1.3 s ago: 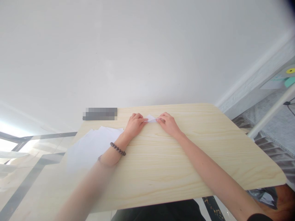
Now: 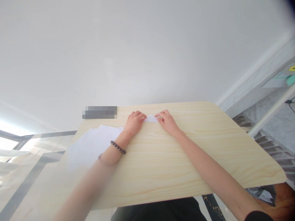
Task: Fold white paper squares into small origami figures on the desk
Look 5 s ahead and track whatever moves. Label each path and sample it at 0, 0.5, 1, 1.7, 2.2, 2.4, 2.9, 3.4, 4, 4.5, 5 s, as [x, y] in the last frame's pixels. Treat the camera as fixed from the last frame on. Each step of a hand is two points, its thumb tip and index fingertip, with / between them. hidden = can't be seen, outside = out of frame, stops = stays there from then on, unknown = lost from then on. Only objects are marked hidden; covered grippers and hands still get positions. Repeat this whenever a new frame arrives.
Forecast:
left hand: [144, 119]/[147, 119] [147, 120]/[148, 120] [150, 121]/[151, 121] [145, 116]/[147, 116] [145, 117]/[146, 116] [148, 120]/[149, 119] [148, 121]/[150, 120] [146, 121]/[151, 116] [148, 122]/[152, 116] [149, 120]/[151, 121] [148, 120]/[151, 118]

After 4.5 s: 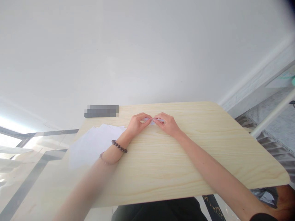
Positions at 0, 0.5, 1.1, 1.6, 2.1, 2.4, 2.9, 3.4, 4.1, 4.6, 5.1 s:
left hand: [150, 119]/[152, 120] [150, 119]/[153, 118] [149, 118]/[150, 116] [149, 119]/[152, 116] [151, 121]/[150, 111] [149, 119]/[149, 113] [153, 124]/[153, 119] [151, 120]/[151, 115] [149, 118]/[149, 114] [149, 118]/[151, 116] [151, 119]/[152, 116]
right hand: [156, 121]/[154, 121] [158, 117]/[155, 118] [160, 116]/[159, 115] [161, 116]/[157, 114] [161, 119]/[156, 118] [161, 118]/[157, 117] [160, 116]/[159, 117] [162, 115]/[160, 118] [161, 116]/[159, 119] [161, 115]/[160, 119] [162, 114]/[160, 116]

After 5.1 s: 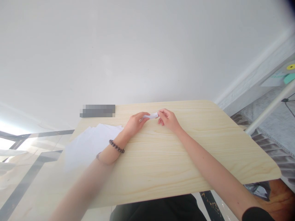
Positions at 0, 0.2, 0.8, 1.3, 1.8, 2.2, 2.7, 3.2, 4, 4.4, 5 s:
folded white origami paper: [151, 115] [146, 114] [147, 118] [149, 115] [148, 115] [148, 116] [145, 120] [144, 123] stops
left hand: [148, 118]/[150, 116] [147, 117]/[146, 113] [149, 120]/[149, 117] [145, 118]/[148, 114] [146, 117]/[147, 114] [148, 118]/[145, 122] [150, 119]/[149, 119] [149, 119]/[148, 119] [149, 118]/[148, 120] stops
right hand: [159, 113]/[157, 115] [158, 115]/[156, 113] [155, 118]/[154, 117] [157, 116]/[155, 115] [157, 116]/[155, 115] [156, 117]/[155, 116] [153, 120]/[152, 120] [154, 121]/[151, 121] [154, 122]/[152, 122] [153, 122]/[153, 125] [153, 124]/[152, 125]

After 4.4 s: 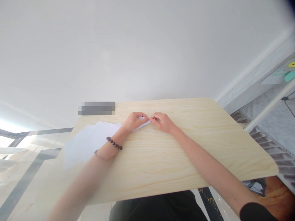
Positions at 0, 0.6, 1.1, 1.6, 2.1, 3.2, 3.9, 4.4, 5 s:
folded white origami paper: [143, 123] [143, 123] [144, 123] [144, 123] [144, 123] [152, 112] stops
left hand: [149, 119]/[148, 120] [149, 119]/[148, 120] [149, 119]/[148, 120] [149, 119]/[148, 120] [149, 120]/[149, 121] [145, 114]/[143, 113] [146, 116]/[145, 114] [146, 117]/[146, 117] [145, 115]/[145, 114]
right hand: [152, 120]/[152, 123] [152, 121]/[151, 123] [153, 122]/[150, 123] [153, 121]/[151, 123] [153, 122]/[152, 124] [156, 115]/[155, 113] [155, 117]/[155, 116] [157, 117]/[155, 116] [154, 116]/[155, 115]

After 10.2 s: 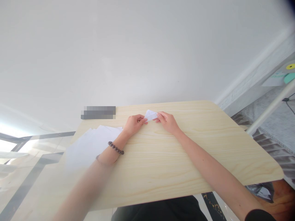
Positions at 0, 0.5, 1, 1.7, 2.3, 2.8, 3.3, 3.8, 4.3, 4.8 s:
folded white origami paper: [151, 115] [150, 116] [152, 114] [151, 115] [150, 116] [151, 116] [148, 121] [148, 121] [149, 117] [151, 114]
left hand: [148, 120]/[147, 120] [148, 120]/[147, 122] [148, 118]/[148, 126] [149, 120]/[148, 127] [149, 120]/[150, 125] [150, 121]/[149, 127] [151, 122]/[148, 129] [151, 122]/[148, 129] [149, 121]/[147, 129] [148, 118]/[149, 124]
right hand: [158, 115]/[155, 117] [157, 116]/[155, 119] [160, 113]/[156, 117] [159, 114]/[155, 116] [158, 115]/[155, 117] [158, 115]/[154, 117] [154, 121]/[152, 123] [154, 121]/[152, 124] [155, 118]/[154, 120] [157, 116]/[156, 118]

